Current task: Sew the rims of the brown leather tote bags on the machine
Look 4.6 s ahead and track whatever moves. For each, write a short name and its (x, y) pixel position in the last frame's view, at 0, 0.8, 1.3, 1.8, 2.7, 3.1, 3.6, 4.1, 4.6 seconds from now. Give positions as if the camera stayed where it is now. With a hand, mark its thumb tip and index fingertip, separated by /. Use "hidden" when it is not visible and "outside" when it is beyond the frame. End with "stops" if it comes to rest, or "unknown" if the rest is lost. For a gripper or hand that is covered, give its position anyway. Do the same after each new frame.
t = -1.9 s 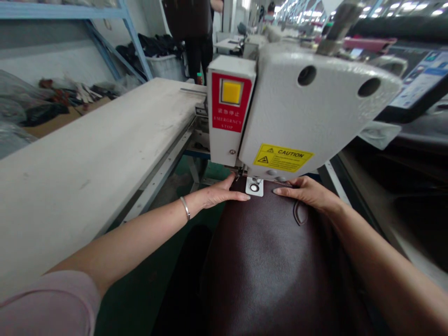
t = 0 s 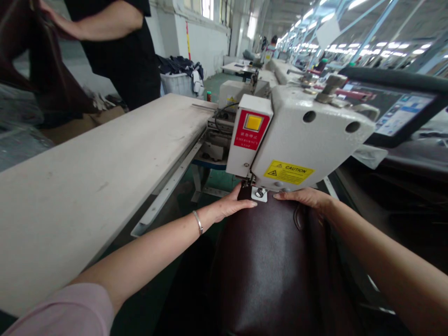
brown leather tote bag: (273, 266) (284, 296) outside outside (213, 273) (210, 269) (238, 250) (213, 274) (212, 259)
left hand: (257, 204)/(251, 183) (256, 240)/(254, 228) (354, 265)/(327, 242) (263, 285)/(239, 291) (242, 196)/(229, 200) (241, 203)/(230, 204) (241, 205)/(235, 209) (245, 205)/(235, 207) (237, 182)/(233, 183)
right hand: (275, 195)/(271, 190) (277, 205)/(281, 211) unknown

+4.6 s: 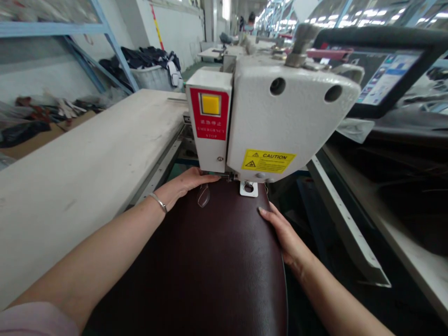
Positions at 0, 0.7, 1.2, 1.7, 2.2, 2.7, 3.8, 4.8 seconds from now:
brown leather tote bag: (203, 266) (204, 265) (205, 263) (202, 268) (201, 268) (202, 261) (199, 268) (246, 333)
left hand: (221, 179)/(219, 179) (220, 179)/(218, 176) (220, 179)/(219, 176) (220, 179)/(217, 181) (220, 180)/(219, 180) (221, 177)/(221, 172) (209, 186)/(205, 190) unknown
right hand: (261, 209)/(256, 198) (260, 207)/(258, 198) (257, 205)/(256, 195) (254, 202)/(254, 190) (255, 201)/(256, 192) (256, 196)/(257, 187) (252, 210)/(255, 201) (216, 254)/(220, 238)

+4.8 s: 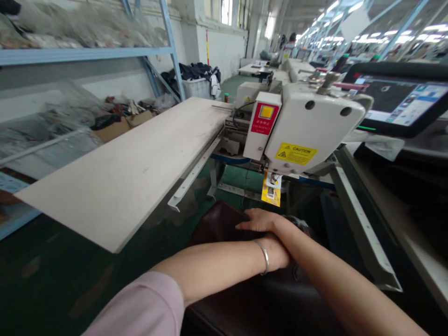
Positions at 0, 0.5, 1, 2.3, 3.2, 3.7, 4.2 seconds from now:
brown leather tote bag: (255, 289) (266, 267) (291, 249) (285, 235) stops
right hand: (239, 227)/(241, 218) (272, 227)/(280, 231) (296, 194)/(311, 204) (296, 184)/(306, 192) (295, 185)/(298, 192) (291, 183)/(286, 183) unknown

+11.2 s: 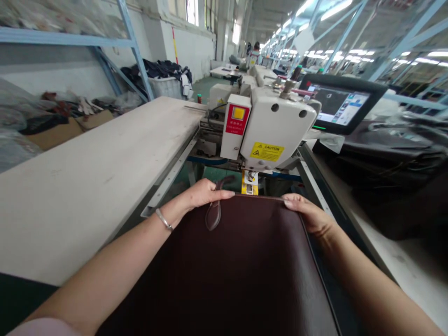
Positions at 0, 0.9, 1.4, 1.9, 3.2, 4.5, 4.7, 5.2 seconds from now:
brown leather tote bag: (227, 271) (217, 224) (216, 224) (217, 224) (213, 232) (212, 238) (213, 241) (214, 284)
left hand: (233, 195)/(213, 201) (228, 169)/(223, 170) (225, 168)/(222, 171) unknown
right hand: (283, 205)/(284, 211) (260, 183)/(256, 180) (259, 182)/(257, 180) (259, 183)/(257, 181) (256, 186)/(255, 182) (254, 190)/(253, 191) (257, 197)/(255, 195) (274, 241)/(277, 226)

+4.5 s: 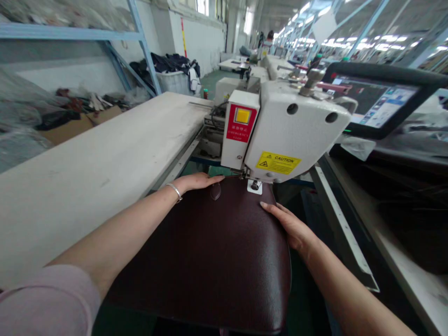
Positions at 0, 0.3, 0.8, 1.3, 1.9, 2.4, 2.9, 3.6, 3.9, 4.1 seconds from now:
brown leather tote bag: (210, 254) (211, 259) (210, 306) outside (258, 288) (267, 264) (268, 248) stops
left hand: (224, 178)/(211, 190) (224, 179)/(207, 192) (248, 246)/(229, 236) (294, 295)/(285, 277) (237, 233)/(237, 227) (236, 203)/(235, 200) (244, 183)/(248, 179) (239, 184)/(244, 182) stops
right hand: (260, 204)/(259, 202) (263, 212)/(261, 207) (281, 264)/(285, 243) (231, 245)/(235, 248) (277, 240)/(296, 247) (278, 215)/(294, 226) (281, 190)/(292, 199) (282, 188)/(290, 196) stops

